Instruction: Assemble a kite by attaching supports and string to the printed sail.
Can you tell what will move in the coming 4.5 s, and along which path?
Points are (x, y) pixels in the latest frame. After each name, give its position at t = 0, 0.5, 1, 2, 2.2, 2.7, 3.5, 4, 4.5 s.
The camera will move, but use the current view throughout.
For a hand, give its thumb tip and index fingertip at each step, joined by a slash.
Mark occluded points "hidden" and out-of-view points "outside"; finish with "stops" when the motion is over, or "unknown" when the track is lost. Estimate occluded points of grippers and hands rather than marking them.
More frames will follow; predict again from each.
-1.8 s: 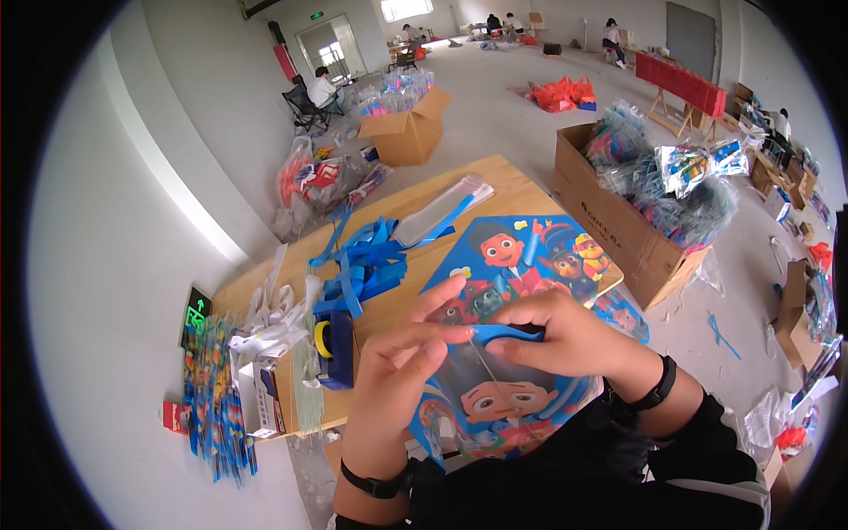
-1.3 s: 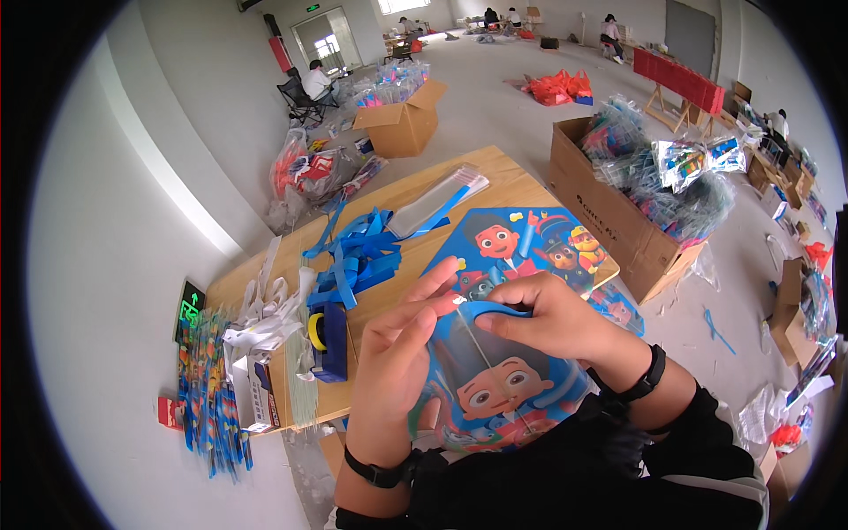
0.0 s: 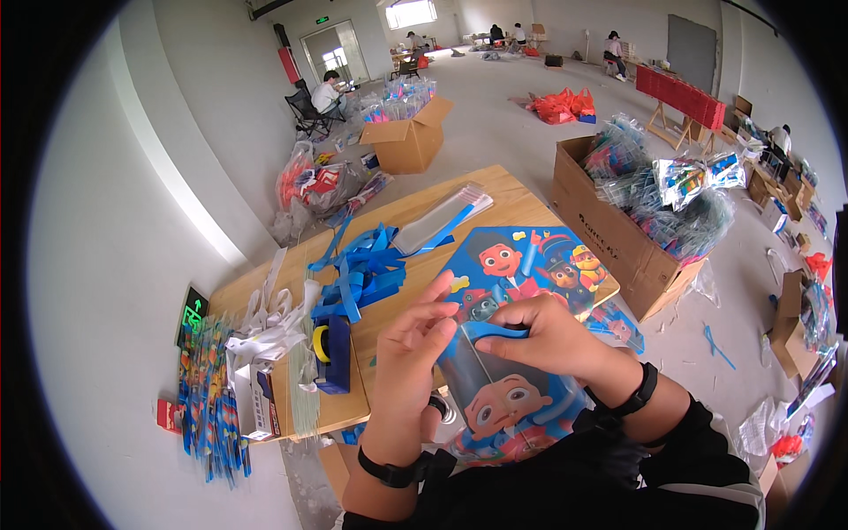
blue cartoon-printed kite sail: (510, 396) (511, 406) (511, 404) (534, 343) (502, 345) (469, 351) (518, 300) (512, 289) (501, 291)
left hand: (453, 327)/(454, 308) (477, 347)/(444, 312) (467, 342)/(447, 333) (444, 356)/(428, 354) (419, 329)/(407, 330) (388, 304)/(378, 305) (443, 284)/(441, 270) (474, 342)/(464, 318) (475, 345)/(467, 326)
right hand: (484, 347)/(491, 345) (489, 359)/(492, 352) (486, 360)/(489, 349) (607, 306)/(617, 295) (597, 337)/(596, 320) (568, 351)/(564, 341) (539, 341)/(537, 310) (540, 323)/(541, 294) (543, 317)/(544, 290)

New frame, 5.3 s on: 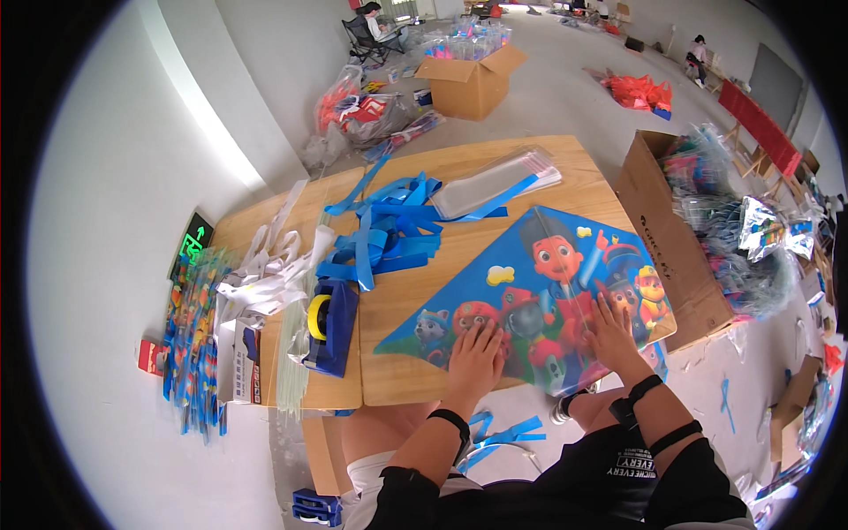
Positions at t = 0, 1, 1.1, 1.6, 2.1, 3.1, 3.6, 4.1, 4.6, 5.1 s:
thin white kite support rod: hidden hidden hidden hidden (297, 336) (274, 426) (518, 366) (626, 343) (614, 352) (566, 347)
left hand: (498, 350)/(501, 331) (428, 331)/(435, 318) (374, 349)/(381, 335) (278, 402)/(273, 397) (309, 393)/(305, 388) (276, 503)/(278, 501) (411, 488)/(414, 481) (295, 404)/(289, 388) (251, 355)/(251, 355) (270, 332)/(270, 331)

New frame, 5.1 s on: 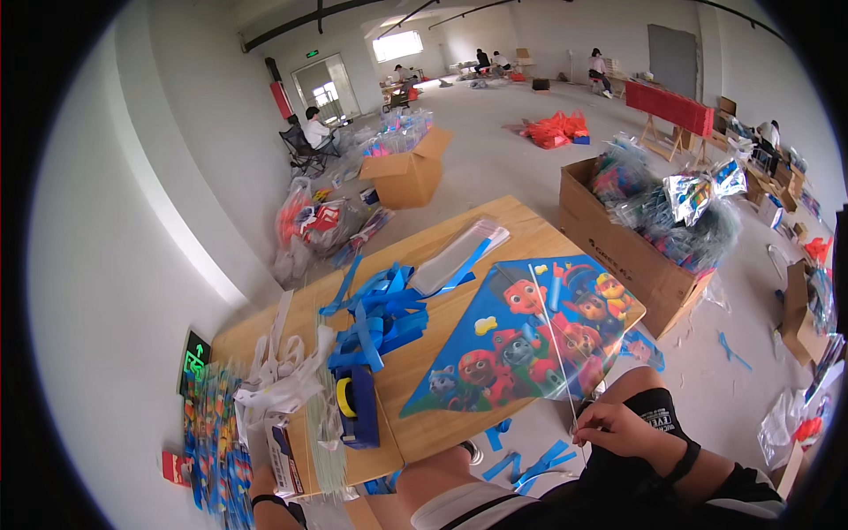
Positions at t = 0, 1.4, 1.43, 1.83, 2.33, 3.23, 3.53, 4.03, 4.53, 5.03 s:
thin white kite support rod: (554, 348) (545, 352) (545, 352) (533, 365) (559, 347) (682, 361) (675, 372) (667, 349) (588, 342) (463, 383)
left hand: (292, 431)/(291, 431) (267, 436)/(267, 436) (266, 436)/(266, 436) (258, 452)/(259, 453) (396, 453)/(395, 459) (510, 472)/(510, 459) (512, 471)/(512, 460) (523, 463)/(524, 459) (548, 470)/(548, 462) (546, 456)/(548, 454)
right hand: (581, 436)/(578, 432) (581, 434)/(579, 431) (581, 434)/(579, 430) (579, 433)/(576, 428) (552, 411)/(551, 414) (631, 406)/(629, 402) (623, 413)/(624, 408) (614, 403)/(611, 399) (572, 412)/(566, 412) (557, 446)/(554, 461)

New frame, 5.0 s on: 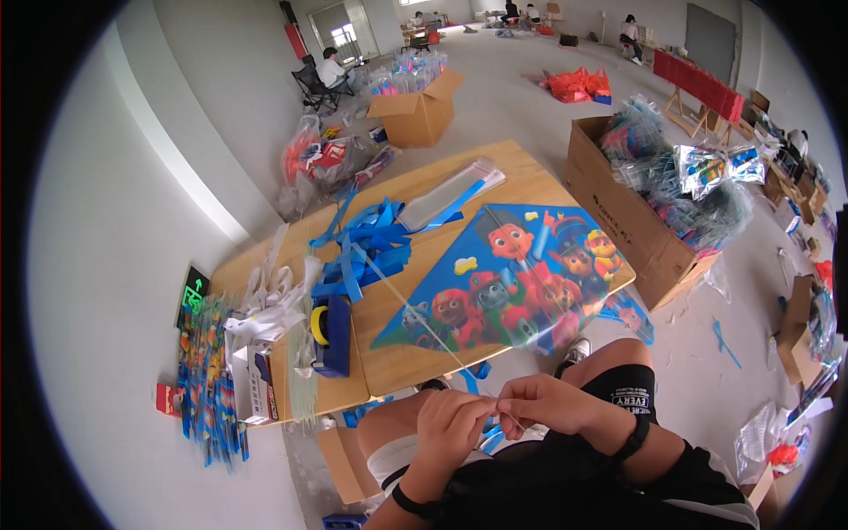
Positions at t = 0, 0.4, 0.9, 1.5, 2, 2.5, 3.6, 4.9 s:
thin white kite support rod: (416, 315) (404, 315) (396, 361) (484, 376) (495, 330) (465, 295) (442, 292) (434, 292)
left hand: (491, 407)/(490, 404) (476, 394)/(473, 393) (413, 369)/(406, 359) (474, 380)/(476, 370) (475, 358)/(482, 346) (462, 343)/(461, 334) (456, 342)/(432, 319) (447, 331)/(425, 308)
right hand: (503, 398)/(500, 414) (499, 413)/(500, 420) (528, 383)/(525, 386) (489, 389)/(483, 384) (481, 356)/(484, 357) (476, 290)/(482, 292) (447, 290)/(452, 290) (441, 300)/(438, 296)

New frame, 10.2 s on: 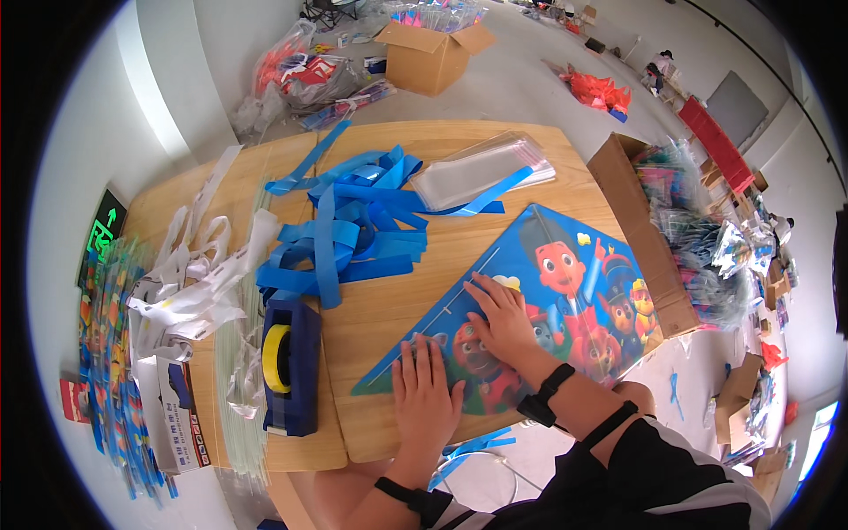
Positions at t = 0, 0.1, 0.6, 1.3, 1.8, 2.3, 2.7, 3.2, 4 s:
thin white kite support rod: hidden hidden hidden hidden hidden hidden hidden (234, 341) (258, 511)
left hand: (460, 383)/(433, 347) (460, 384)/(434, 347) (461, 383)/(437, 346) (460, 383)/(436, 347) (459, 383)/(434, 347) (443, 389)/(440, 360) (250, 388)/(248, 382) (225, 360)/(266, 373) outside
right hand: (474, 316)/(469, 288) (474, 316)/(470, 286) (473, 316)/(468, 290) (472, 317)/(469, 290) (470, 316)/(468, 288) (526, 326)/(529, 306) (601, 399)/(596, 389) (629, 423)/(621, 418) (343, 482)/(344, 481)

